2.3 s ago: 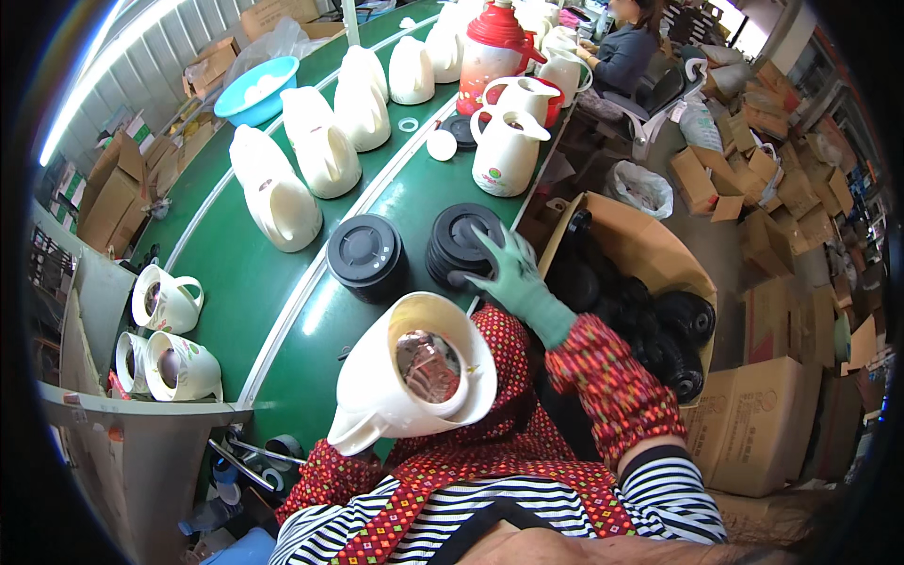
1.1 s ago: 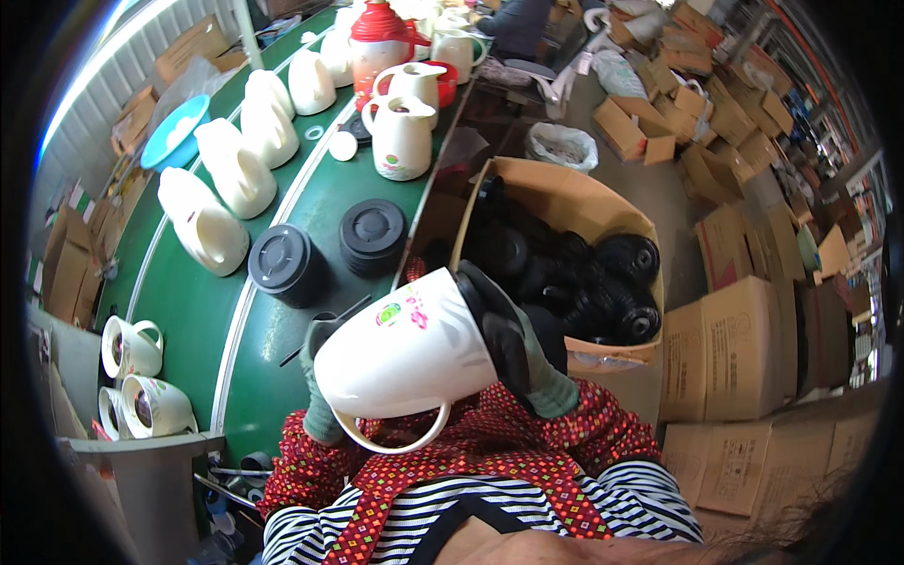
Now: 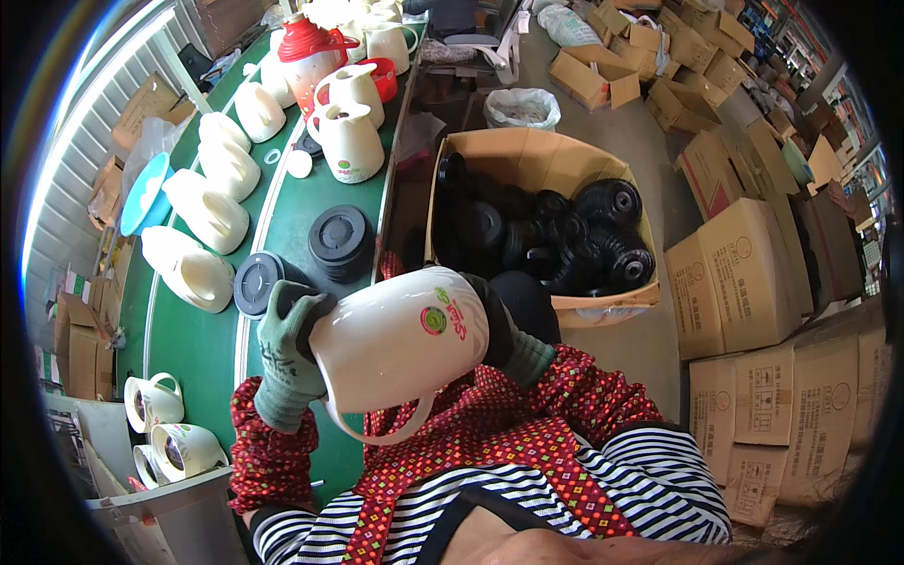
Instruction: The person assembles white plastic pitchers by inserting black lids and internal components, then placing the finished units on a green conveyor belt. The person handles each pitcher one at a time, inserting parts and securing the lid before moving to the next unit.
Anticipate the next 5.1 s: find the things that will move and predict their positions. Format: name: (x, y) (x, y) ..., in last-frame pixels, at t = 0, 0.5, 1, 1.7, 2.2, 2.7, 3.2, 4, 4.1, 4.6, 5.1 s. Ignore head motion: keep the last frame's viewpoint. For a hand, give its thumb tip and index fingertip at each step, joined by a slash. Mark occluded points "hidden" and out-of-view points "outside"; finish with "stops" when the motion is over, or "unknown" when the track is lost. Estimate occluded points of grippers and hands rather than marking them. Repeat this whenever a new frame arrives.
white plastic pitcher: (400, 343) (366, 389) (404, 343) (400, 346) (397, 345) (404, 347) (364, 419) (317, 395) (264, 392) (163, 304) (159, 294)
round black lid: (483, 318) (426, 365) (485, 316) hidden hidden (489, 305) (400, 428) (379, 344) hidden hidden hidden
left hand: (345, 333)/(323, 302) (373, 340)/(396, 307) (340, 326)/(327, 306) (408, 404)/(398, 344) (413, 393)/(395, 342) (298, 416)/(303, 331) (340, 385)/(374, 346) (280, 435)/(232, 396) (247, 419)/(188, 396) (162, 297)/(131, 287) (158, 363)/(131, 367)
right hand: (447, 304)/(426, 280) (470, 442)/(390, 389) (467, 313)/(457, 274) (450, 381)/(399, 347) (446, 376)/(401, 340) (472, 313)/(460, 260) (438, 481)/(363, 475) (366, 336)/(344, 315) (340, 345)/(325, 318) (362, 370)/(344, 349) (362, 370)/(347, 351)

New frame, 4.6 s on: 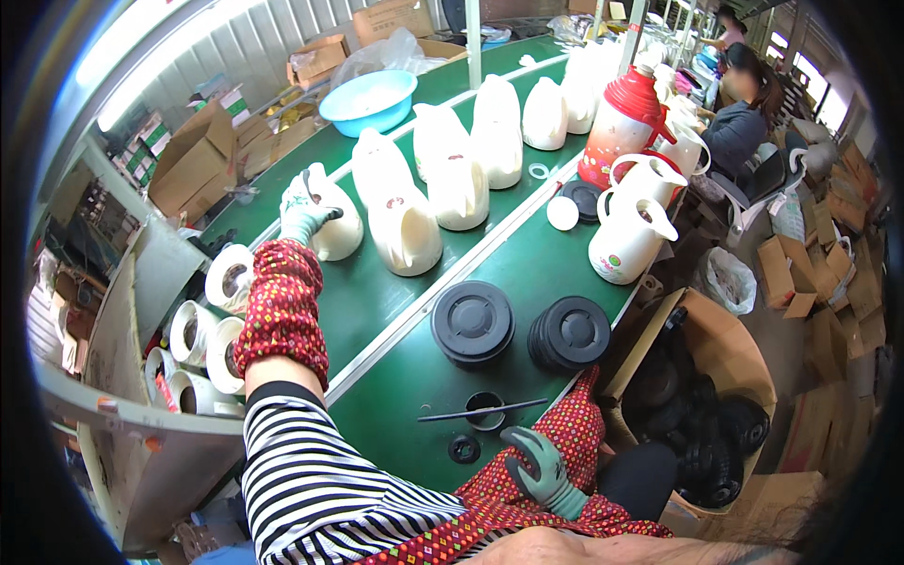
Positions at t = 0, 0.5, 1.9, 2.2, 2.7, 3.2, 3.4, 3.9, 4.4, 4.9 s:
white plastic pitcher: (234, 278) (236, 277) (541, 508) (493, 486) (482, 454) (538, 485) (561, 483) (587, 491) (603, 502) (599, 509)
round black lid: (576, 329) (576, 329) (576, 329) (574, 328) (567, 339) (606, 463) (621, 460) (632, 462) (647, 474) (643, 483)
left hand: (336, 214)/(308, 173) (280, 263)/(247, 240) (496, 468)/(523, 453) (473, 467)/(495, 441) (463, 443)/(484, 423) (515, 468)/(529, 458) (508, 444)/(518, 436) (529, 461)/(536, 447) (527, 446)/(548, 437) (548, 465)/(555, 442)
right hand: (508, 463)/(508, 435) (509, 464)/(508, 438) (615, 505)/(590, 468) (551, 383)/(567, 330) (551, 370)/(572, 313) (595, 514)/(626, 436) (630, 476)/(638, 427) (658, 460)/(649, 424) (655, 509)/(680, 448) (660, 494)/(669, 449)

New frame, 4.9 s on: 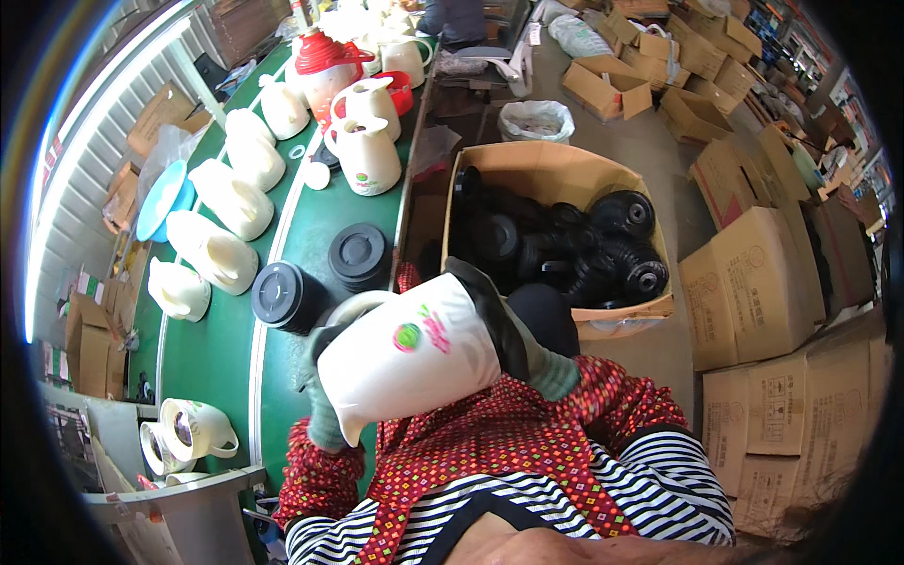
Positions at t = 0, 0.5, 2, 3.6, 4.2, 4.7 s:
white plastic pitcher: (407, 353) (387, 384) (404, 358) (360, 419) (379, 359) (253, 372)
round black lid: (480, 314) (458, 358) hidden (353, 461) (417, 359) hidden
left hand: (361, 349)/(358, 329) (376, 364)/(394, 354) (363, 348)/(353, 319) (369, 386)/(381, 344) (302, 368)/(317, 343) (246, 381)/(189, 365)
right hand: (467, 307)/(446, 267) (479, 430)/(416, 344) (437, 383)/(416, 317) (476, 490)/(372, 485) (427, 391)/(411, 306) (391, 350)/(378, 325)

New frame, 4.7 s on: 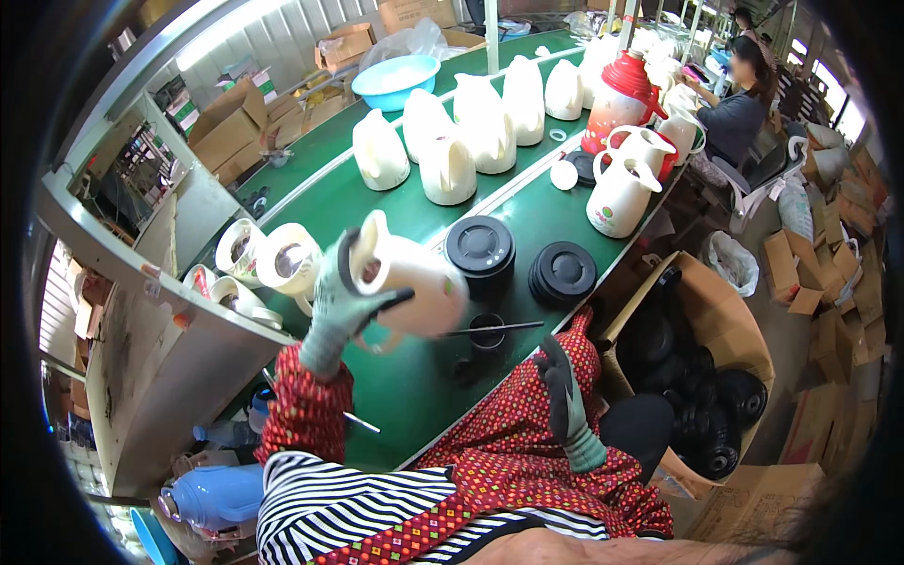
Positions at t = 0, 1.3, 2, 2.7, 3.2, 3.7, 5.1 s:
white plastic pitcher: (407, 285) (403, 188) stops
white plastic pitcher: (290, 261) (334, 260) (568, 404) (466, 360) (518, 355) (572, 390) (579, 406)
round black lid: (566, 268) (566, 268) (566, 268) (561, 266) (578, 347) (639, 391) (659, 433)
left hand: (406, 294)/(356, 231) (342, 301)/(334, 279) (490, 357)/(501, 317) (427, 356)/(441, 336) (502, 360)/(516, 331) (494, 343)/(519, 336) (493, 342)/(519, 339)
right hand: (549, 374)/(548, 344) (514, 361)/(519, 322) (636, 405)/(618, 378) (541, 287)/(557, 248) (563, 390)/(589, 313) (637, 401)/(643, 347) (617, 463)/(670, 382)

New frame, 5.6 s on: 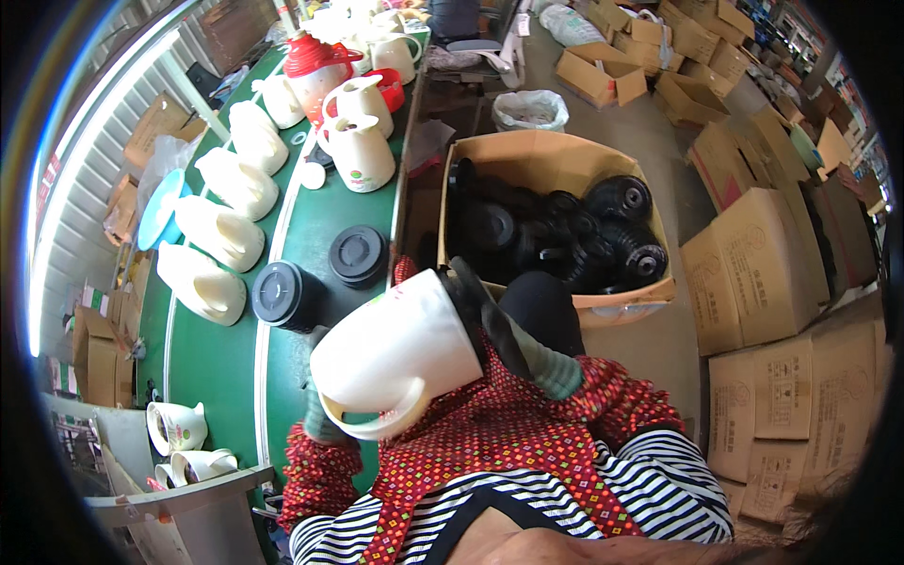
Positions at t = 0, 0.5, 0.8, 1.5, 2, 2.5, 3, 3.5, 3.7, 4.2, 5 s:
white plastic pitcher: (397, 352) (397, 343) (414, 351) (417, 354) (421, 353) (401, 334) (370, 399) (378, 347) (368, 374) (214, 361) (179, 309)
round black lid: (468, 314) (467, 312) (492, 326) hidden hidden (491, 311) (419, 398) (439, 315) (415, 337) hidden hidden
left hand: (333, 339)/(346, 331) (349, 357)/(358, 331) (347, 329)/(332, 305) (417, 417)/(413, 351) (430, 411)/(424, 359) (279, 388)/(323, 337) (337, 355)/(368, 334) (306, 348)/(320, 331) (308, 381)/(305, 361) (211, 353)/(174, 353) (180, 356)/(148, 367)
right hand: (479, 311)/(448, 272) (464, 356)/(446, 286) (474, 317)/(462, 283) (450, 416)/(419, 355) (448, 421)/(420, 361) (470, 355)/(469, 264) (434, 449)/(369, 417) (435, 313)/(420, 269) (413, 328)/(390, 300) (375, 360)/(362, 343) (383, 369)/(367, 355)

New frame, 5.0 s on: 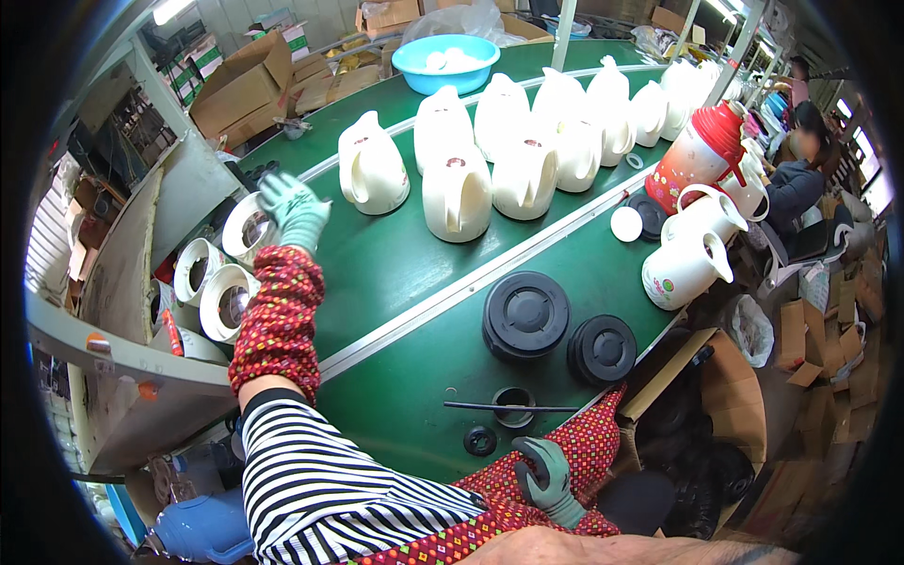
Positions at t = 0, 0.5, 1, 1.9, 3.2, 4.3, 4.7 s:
white plastic pitcher: (254, 229) (298, 227) (533, 481) (496, 472) (583, 517) (598, 519) (563, 540)
round black lid: (605, 347) (605, 347) (605, 347) (602, 343) (632, 497) (634, 520) outside
left hand: (325, 202)/(281, 174) (315, 242)/(301, 216) (463, 507)/(492, 491) (475, 453)/(500, 423) (541, 476)/(557, 452) (569, 477)/(590, 446) (538, 484)/(557, 469)
right hand: (518, 467)/(520, 445) (517, 460)/(521, 435) (553, 456)/(528, 414) (568, 366)/(605, 316) (657, 470)/(619, 450) (632, 511)/(637, 467) outside/(644, 557)

